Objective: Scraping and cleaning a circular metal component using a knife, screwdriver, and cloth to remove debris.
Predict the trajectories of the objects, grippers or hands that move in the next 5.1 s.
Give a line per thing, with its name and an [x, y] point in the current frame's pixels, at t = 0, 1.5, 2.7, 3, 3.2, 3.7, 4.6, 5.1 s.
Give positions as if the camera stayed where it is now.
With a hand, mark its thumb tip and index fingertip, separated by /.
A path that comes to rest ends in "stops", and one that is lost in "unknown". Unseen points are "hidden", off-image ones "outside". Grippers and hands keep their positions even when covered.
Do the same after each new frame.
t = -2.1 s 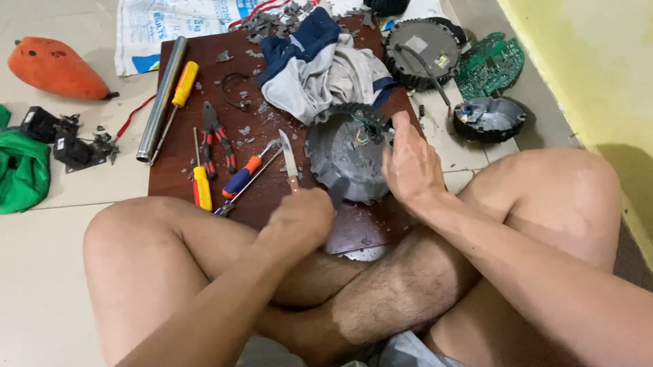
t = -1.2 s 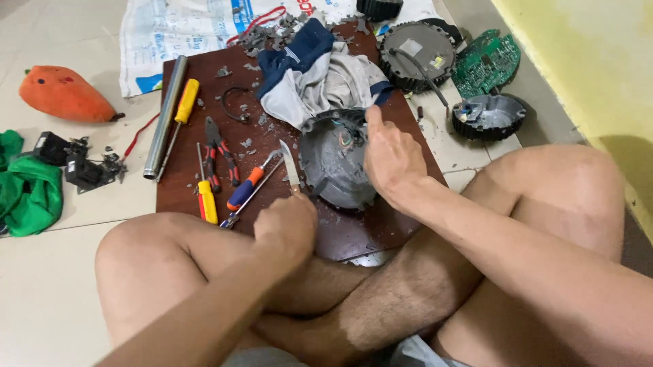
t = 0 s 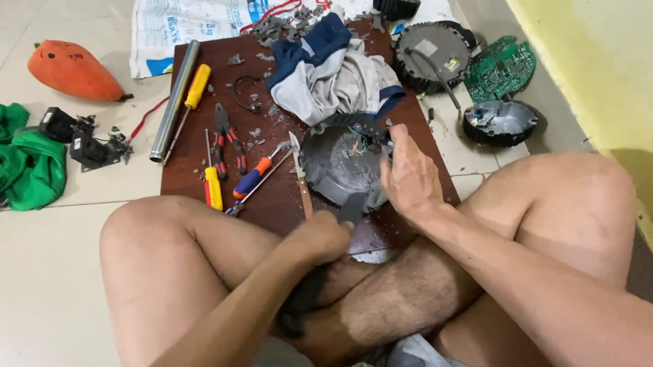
round finned metal housing with wires: [345, 163] [361, 172] [372, 162] [373, 160] [374, 160] [371, 158] [362, 159] [360, 159]
large black-handled knife: [320, 263] [309, 262] [323, 255] [329, 258] [367, 203] [364, 223] [357, 265] [353, 269]
left hand: [356, 232]/[343, 257] [342, 231]/[339, 244] [349, 225]/[349, 244] [357, 226]/[349, 250] [351, 234]/[349, 239] [344, 240]/[346, 237] [382, 225]/[380, 247] [370, 232]/[374, 252]
right hand: [387, 156]/[391, 141] [390, 148]/[397, 142] [401, 142]/[409, 131] [402, 141]/[411, 133] [404, 141]/[412, 132] [403, 144]/[413, 135] [395, 144]/[408, 135] [397, 144]/[409, 134]

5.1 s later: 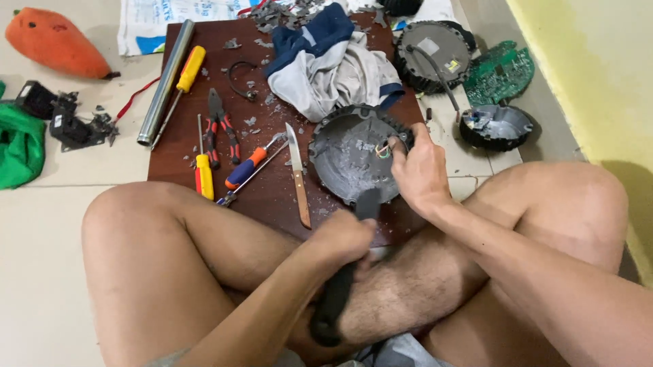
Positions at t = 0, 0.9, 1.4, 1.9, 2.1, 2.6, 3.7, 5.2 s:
round finned metal housing with wires: [357, 155] [349, 156] [346, 156] [345, 166] [346, 162] [357, 158] [365, 159] [375, 186]
large black-handled knife: [346, 265] [321, 265] [355, 259] [337, 238] [347, 212] [331, 263] [310, 261] [249, 195]
left hand: [365, 229]/[368, 249] [363, 235]/[342, 252] [378, 219]/[380, 239] [349, 250]/[333, 248] [329, 230]/[331, 243] [354, 235]/[340, 242] [332, 223]/[319, 228] [259, 184]/[247, 181]
right hand: [396, 142]/[407, 133] [388, 144]/[400, 141] [386, 143]/[399, 140] [376, 153]/[391, 121] [369, 136]/[382, 119] [388, 135]/[406, 131] [392, 137]/[410, 136] [398, 183]/[414, 180]

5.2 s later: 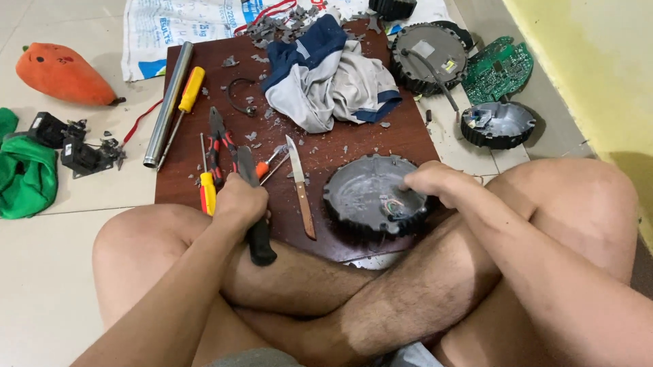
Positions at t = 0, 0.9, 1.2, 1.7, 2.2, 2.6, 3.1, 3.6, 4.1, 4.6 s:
round finned metal housing with wires: [375, 196] [394, 102] [434, 144] [460, 151] [459, 157] stops
large black-handled knife: [253, 207] [259, 203] [223, 182] [155, 182] stops
small wooden-handled knife: [300, 186] [300, 186] [300, 186] [292, 168] [237, 157] [234, 156] [233, 149] [224, 151] [227, 149] [227, 156]
grey and navy cloth: [328, 74] [328, 74] [328, 74] [328, 74] [322, 75] [364, 40] [342, 231] [332, 38] [350, 229] [341, 51]
left hand: [262, 195]/[251, 192] [253, 186]/[249, 187] [231, 172]/[203, 170] [300, 200]/[281, 186] [244, 175]/[235, 184] [231, 182]/[222, 185] [241, 180]/[229, 178] [231, 179]/[225, 182] [239, 185]/[228, 184] [231, 187]/[226, 190]
right hand: [404, 186]/[421, 182] [408, 118]/[420, 90] [454, 128]/[474, 128] [480, 117]/[503, 103] [324, 133]/[331, 97] [407, 0]/outside [398, 245]/[390, 207] [363, 36]/[372, 10] [407, 215]/[414, 207] [376, 38]/[393, 17]

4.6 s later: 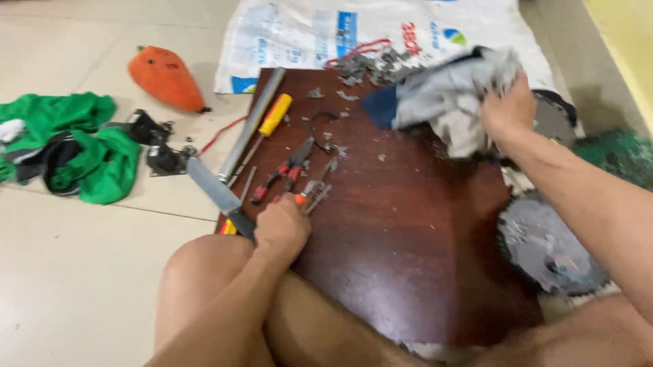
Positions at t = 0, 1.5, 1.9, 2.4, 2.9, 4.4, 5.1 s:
round finned metal housing with wires: [553, 245] [553, 245] [553, 245] [529, 219] [500, 224] [473, 235] [466, 233]
small wooden-handled knife: [313, 194] [313, 196] [337, 207] [331, 205] [349, 200] hidden hidden
grey and navy cloth: [449, 100] [463, 171] [546, 97] stops
left hand: [298, 212]/[291, 213] [305, 210]/[292, 205] [330, 228]/[316, 219] [327, 223]/[316, 209] [337, 214]/[333, 197] [414, 245]/[404, 261] [442, 285]/[431, 296]
right hand: [492, 92]/[516, 73] [503, 124]/[498, 127] [596, 200]/[624, 210] [589, 210]/[588, 202] [547, 206]/[556, 198] [529, 225]/[514, 188] [525, 227]/[512, 191]

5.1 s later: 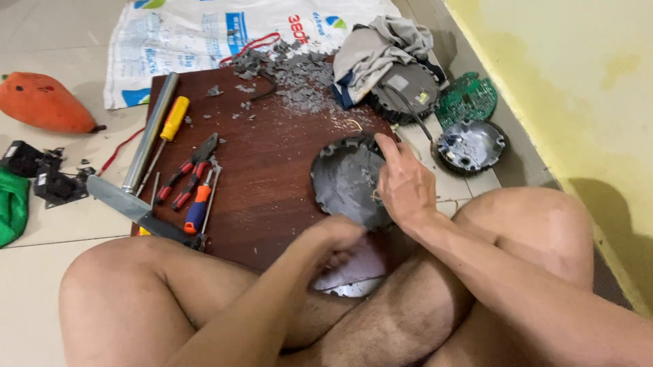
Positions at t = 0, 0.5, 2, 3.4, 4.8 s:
round finned metal housing with wires: [354, 181] [350, 183] [339, 187] [334, 192] [349, 214]
small wooden-handled knife: hidden hidden [327, 241] hidden [292, 255]
left hand: [357, 236]/[353, 249] [357, 237]/[348, 243] [344, 225]/[345, 242] [338, 235]/[335, 245] [294, 238]/[285, 242]
right hand: [394, 163]/[377, 137] [392, 164]/[377, 135] [392, 177]/[373, 145] [380, 172]/[370, 146] [376, 180]/[393, 167]

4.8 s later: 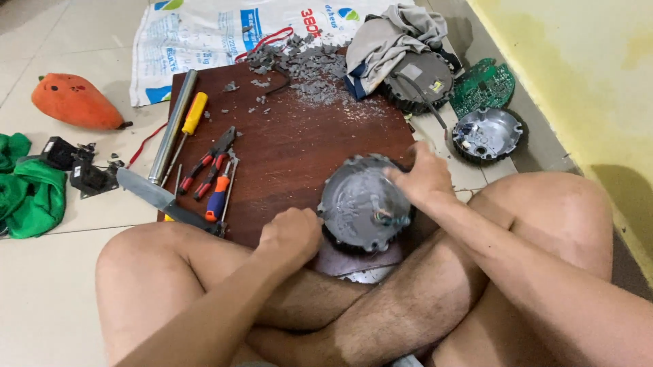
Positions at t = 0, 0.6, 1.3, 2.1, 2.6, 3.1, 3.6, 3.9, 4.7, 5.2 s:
round finned metal housing with wires: [365, 204] [361, 191] [356, 193] [353, 169] [355, 171] [354, 173] [356, 183] [355, 190] [352, 204] [350, 203]
small wooden-handled knife: [319, 217] [301, 219] [240, 216] [242, 228] [244, 213] [262, 198] stops
blue and orange screwdriver: [218, 197] [218, 197] [218, 197] [218, 197] [218, 197] [218, 197] [227, 187] [283, 189] hidden hidden
left hand: [312, 229]/[303, 233] [313, 219]/[307, 223] [263, 208]/[251, 197] [278, 211]/[275, 204] [267, 200]/[253, 199] [264, 193]/[258, 194] [227, 193]/[218, 193] [287, 193]/[281, 195] [350, 232]/[345, 232] [355, 218]/[352, 212]
right hand: [392, 172]/[408, 160] [401, 194]/[413, 172] [386, 204]/[405, 180] [384, 188]/[406, 176] [389, 190]/[408, 179] [390, 190]/[408, 179] [394, 184]/[408, 171] [392, 183]/[400, 161] [388, 208]/[391, 181] [385, 207]/[390, 180]

